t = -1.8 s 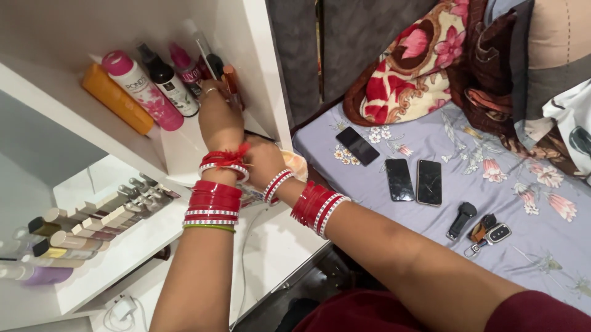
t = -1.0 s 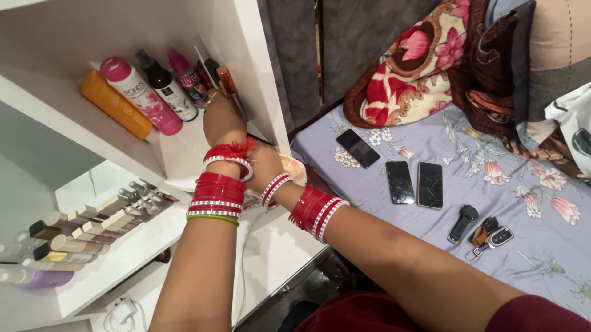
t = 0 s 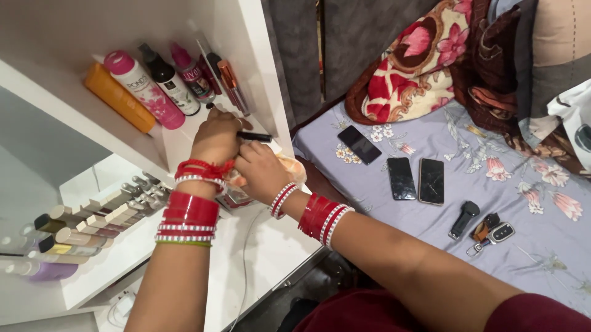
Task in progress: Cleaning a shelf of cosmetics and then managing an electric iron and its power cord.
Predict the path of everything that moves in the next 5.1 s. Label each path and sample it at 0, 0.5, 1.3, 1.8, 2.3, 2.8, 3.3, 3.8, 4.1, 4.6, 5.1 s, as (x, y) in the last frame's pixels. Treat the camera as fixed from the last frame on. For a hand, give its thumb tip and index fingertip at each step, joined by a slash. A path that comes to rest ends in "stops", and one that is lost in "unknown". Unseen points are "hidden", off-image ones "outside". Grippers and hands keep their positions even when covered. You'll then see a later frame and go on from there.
orange checked cloth: (290, 171) (285, 171) (286, 170) (287, 170) (287, 169) (286, 171) (248, 173) (237, 173) (237, 173) (239, 172) (248, 181)
slim black cosmetic tube: (254, 136) (228, 119) (243, 101) (243, 101) (240, 103) (241, 127) (242, 139) (228, 139) (219, 139) (201, 140) (209, 119)
left hand: (236, 140)/(247, 128) (235, 128)/(229, 122) (248, 115)/(237, 109) (250, 114)/(237, 112) (239, 116)/(233, 116) (239, 132)/(229, 132) (232, 162)/(239, 150) (223, 166)/(221, 156) (209, 170)/(209, 157) (206, 143)/(194, 134) (199, 119)/(187, 118)
right hand: (237, 180)/(239, 166) (243, 177)/(235, 163) (244, 176)/(236, 154) (246, 174)/(239, 155) (244, 176)/(242, 161) (243, 174)/(240, 157) (241, 135)/(243, 119) (232, 136)/(236, 134) (234, 138)/(236, 129) (244, 128)/(235, 130) (242, 141)/(235, 139)

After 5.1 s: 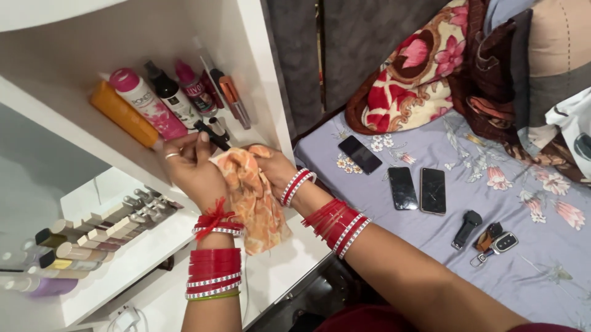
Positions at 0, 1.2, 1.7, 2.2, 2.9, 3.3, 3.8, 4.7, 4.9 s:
orange checked cloth: (251, 196) (303, 183) (313, 183) (312, 183) (311, 182) stops
slim black cosmetic tube: (212, 136) (231, 118) (248, 118) (244, 115) stops
small black and silver cosmetic tube: (219, 127) (219, 127) (219, 127) (219, 127) (219, 127) (219, 127) (221, 129) (244, 116) (245, 114)
left hand: (203, 136)/(191, 135) (233, 123)/(221, 116) (250, 124)/(240, 116) (248, 126)/(239, 124) (252, 126)/(240, 128) (225, 141)/(207, 135) (232, 136)/(223, 133) (259, 136)/(245, 136) (260, 134)/(246, 135)
right hand: (245, 156)/(238, 155) (249, 182)/(248, 169) (249, 182)/(254, 170) (250, 177)/(252, 164) (250, 178)/(251, 160) (252, 186)/(252, 167) (247, 184)/(249, 167) (251, 182)/(256, 168) (251, 183)/(255, 168)

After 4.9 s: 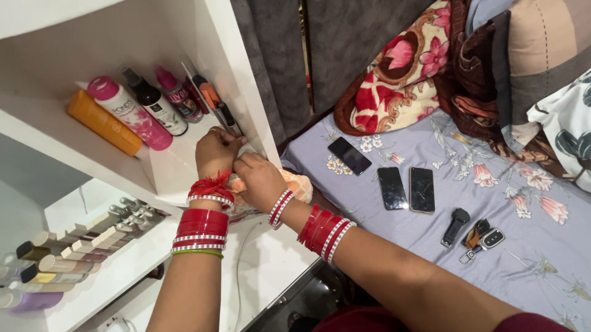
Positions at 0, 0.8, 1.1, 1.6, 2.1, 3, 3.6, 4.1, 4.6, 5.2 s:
orange checked cloth: (292, 186) (239, 179) (223, 163) (222, 167) (240, 165) (267, 184) (258, 232) (287, 238) (279, 266) (251, 255)
left hand: (245, 139)/(231, 141) (151, 194)/(153, 173) (144, 197)/(148, 170) (151, 187)/(145, 168) (169, 161)/(167, 148) (193, 164)/(182, 156) (227, 225)/(188, 218) (244, 241)/(227, 239) (242, 270)/(239, 263) (227, 276)/(221, 272)
right hand: (236, 190)/(239, 174) (176, 192)/(178, 162) (161, 185)/(158, 167) (156, 188)/(149, 173) (180, 165)/(179, 147) (227, 200)/(215, 174) (253, 233)/(248, 230) (290, 213)/(285, 200) (269, 236)/(257, 228) (250, 243)/(236, 230)

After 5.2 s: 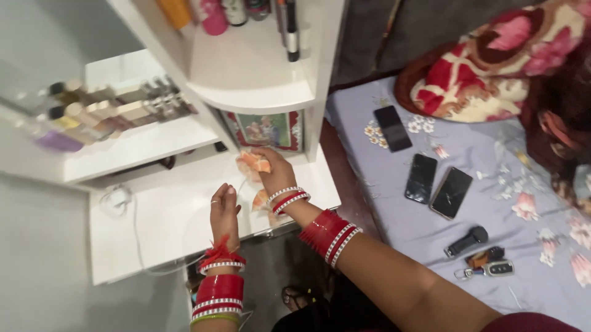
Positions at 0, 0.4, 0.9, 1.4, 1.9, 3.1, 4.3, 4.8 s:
orange checked cloth: (260, 180) (301, 160) (303, 176) (270, 176) (217, 186) (198, 194) hidden hidden
white charger with cable: (117, 196) (117, 196) (117, 196) (117, 196) (117, 196) (137, 215) outside outside
left hand: (230, 190)/(226, 185) (270, 158)/(244, 140) (264, 198)/(253, 190) (230, 196)/(230, 191) (152, 212)/(111, 216) (170, 259)/(169, 257) outside outside
right hand: (262, 169)/(254, 151) (295, 153)/(295, 126) (282, 195)/(282, 179) (252, 195)/(250, 177) (206, 210)/(198, 192) (143, 238)/(128, 215) outside outside

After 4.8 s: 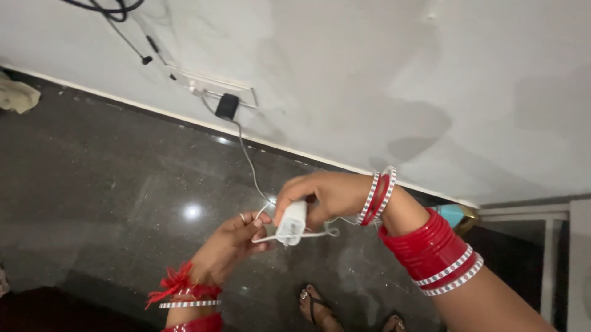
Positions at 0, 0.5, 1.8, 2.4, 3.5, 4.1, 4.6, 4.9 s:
white charger with cable: (292, 223) (259, 186) (344, 129) (203, 145) (217, 124) (227, 103) (224, 99) (230, 102)
black charger adapter: (227, 106) (227, 106) (227, 106) (227, 106) (243, 146) (260, 135) (260, 131) (260, 131)
left hand: (261, 218)/(272, 222) (203, 188)/(216, 195) (122, 266)/(128, 261) (196, 127)/(207, 138) (224, 124)/(214, 120) (232, 104)/(221, 99) (230, 102)/(219, 99) (236, 107)/(226, 106)
right hand: (309, 234)/(277, 223) (260, 188)/(241, 182) (324, 127)/(328, 124) (239, 128)/(243, 127) (234, 137)/(241, 140) (252, 125)/(257, 130) (252, 120)/(259, 126) (253, 120)/(259, 125)

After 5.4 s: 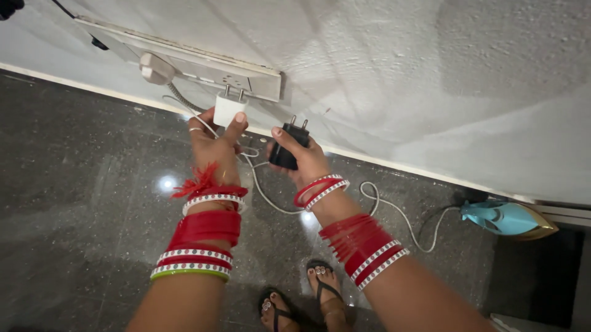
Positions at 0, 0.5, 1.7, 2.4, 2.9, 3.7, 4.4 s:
white charger with cable: (230, 110) (225, 107) (229, 102) (233, 95) stops
black charger adapter: (289, 147) (283, 151) (233, 143) (312, 189) (291, 146) (267, 133) (240, 134)
iron's white plug with cord: (157, 68) (157, 68) (157, 68) (157, 68) (157, 68) (169, 66) (185, 188)
left hand: (242, 116)/(218, 111) (238, 109)/(215, 106) (207, 105)/(206, 109) (177, 146)/(189, 146) (206, 96)/(203, 96) (166, 75)/(154, 75) (180, 195)/(173, 201)
right hand: (277, 131)/(281, 132) (273, 135)/(276, 136) (221, 128)/(229, 121) (289, 212)/(296, 189) (281, 159)/(288, 133) (255, 142)/(269, 115) (232, 149)/(244, 128)

